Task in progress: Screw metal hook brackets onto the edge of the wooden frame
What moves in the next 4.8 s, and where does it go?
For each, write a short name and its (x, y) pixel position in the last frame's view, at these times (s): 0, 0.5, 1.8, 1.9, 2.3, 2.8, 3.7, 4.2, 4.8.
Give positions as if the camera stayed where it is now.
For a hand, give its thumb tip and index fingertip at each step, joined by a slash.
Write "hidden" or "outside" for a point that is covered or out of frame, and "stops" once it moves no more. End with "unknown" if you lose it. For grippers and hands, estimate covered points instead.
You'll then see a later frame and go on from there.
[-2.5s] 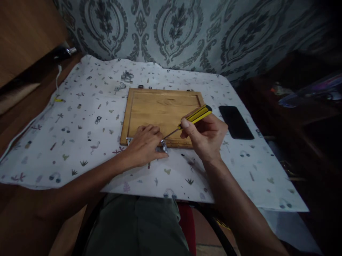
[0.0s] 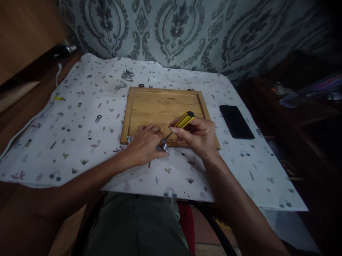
right hand: (166, 130)/(171, 128) (168, 130)/(170, 130) (168, 125)/(172, 127) (167, 127)/(172, 127) (171, 131)/(169, 126) (169, 132)/(171, 127) (175, 128)/(172, 120) (172, 128)/(175, 127) (172, 130)/(172, 126)

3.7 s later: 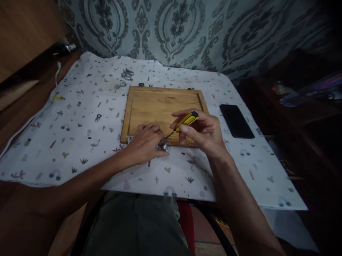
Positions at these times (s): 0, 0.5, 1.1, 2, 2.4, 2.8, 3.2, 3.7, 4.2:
right hand: (175, 127)/(173, 119) (173, 127)/(175, 126) (173, 129)/(172, 125) (173, 126)/(174, 126) (174, 121)/(176, 121) (172, 124)/(175, 123) (170, 130)/(177, 126) (172, 128)/(177, 127) (173, 127)/(174, 125)

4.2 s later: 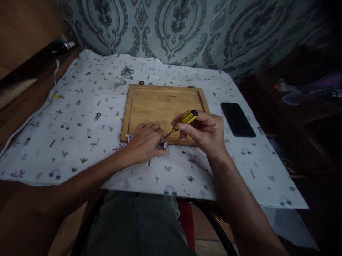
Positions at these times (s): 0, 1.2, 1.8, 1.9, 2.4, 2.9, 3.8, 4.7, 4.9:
right hand: (173, 125)/(174, 124) (170, 127)/(174, 125) (168, 128)/(175, 126) (168, 127)/(175, 127) (168, 126)/(175, 126) (181, 115)/(181, 118) (175, 118)/(178, 121) (169, 124)/(177, 125) (169, 126)/(177, 127)

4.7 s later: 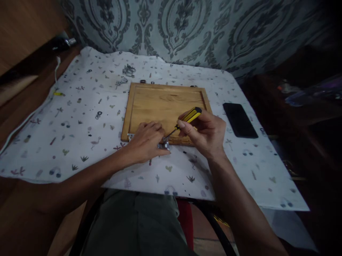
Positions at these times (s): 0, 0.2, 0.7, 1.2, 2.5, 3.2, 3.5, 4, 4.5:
left hand: (168, 151)/(162, 140) (167, 151)/(162, 140) (168, 151)/(164, 138) (168, 151)/(165, 138) (168, 151)/(161, 141) (168, 151)/(163, 139) (168, 146)/(156, 134) (105, 99)/(107, 98) (93, 89)/(100, 88)
right hand: (171, 124)/(179, 124) (171, 125)/(179, 126) (171, 128)/(172, 125) (170, 126)/(174, 126) (178, 118)/(178, 122) (173, 122)/(175, 126) (174, 121)/(174, 124) (175, 120)/(176, 125) (178, 117)/(176, 122)

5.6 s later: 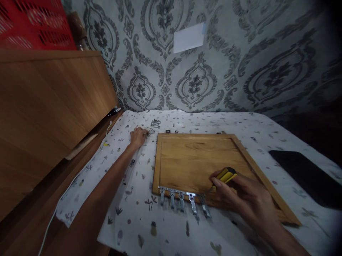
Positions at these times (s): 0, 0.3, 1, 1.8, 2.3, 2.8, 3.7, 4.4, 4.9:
yellow and black screwdriver: (220, 181) (220, 180) (220, 180) (219, 181) (221, 180) (223, 179) (223, 183) (226, 183) (227, 183)
right hand: (213, 177)/(211, 181) (211, 177)/(210, 181) (213, 177)/(211, 182) (212, 177)/(212, 182) (209, 179)/(213, 185) (208, 180)/(217, 189) (214, 179)/(223, 191) (215, 180)/(231, 195) (222, 180)/(233, 195)

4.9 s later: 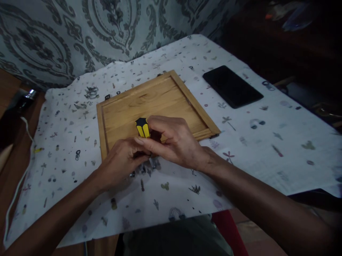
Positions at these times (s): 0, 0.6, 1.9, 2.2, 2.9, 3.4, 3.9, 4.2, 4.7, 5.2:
yellow and black screwdriver: (144, 134) (144, 134) (147, 131) (145, 131) (147, 132) (141, 140) (145, 138) (145, 139) (140, 144) (136, 144)
left hand: (150, 153)/(156, 157) (141, 151)/(145, 149) (158, 168)/(147, 154) (158, 168)/(147, 154) (158, 169)/(147, 157) stops
right hand: (134, 136)/(154, 143) (132, 138)/(154, 144) (134, 137)/(147, 142) (134, 137)/(141, 140) (136, 136)/(143, 137) (128, 144)/(139, 144) (133, 143)/(141, 143) (132, 146)/(140, 145) (122, 159)/(139, 148) (125, 152)/(136, 144)

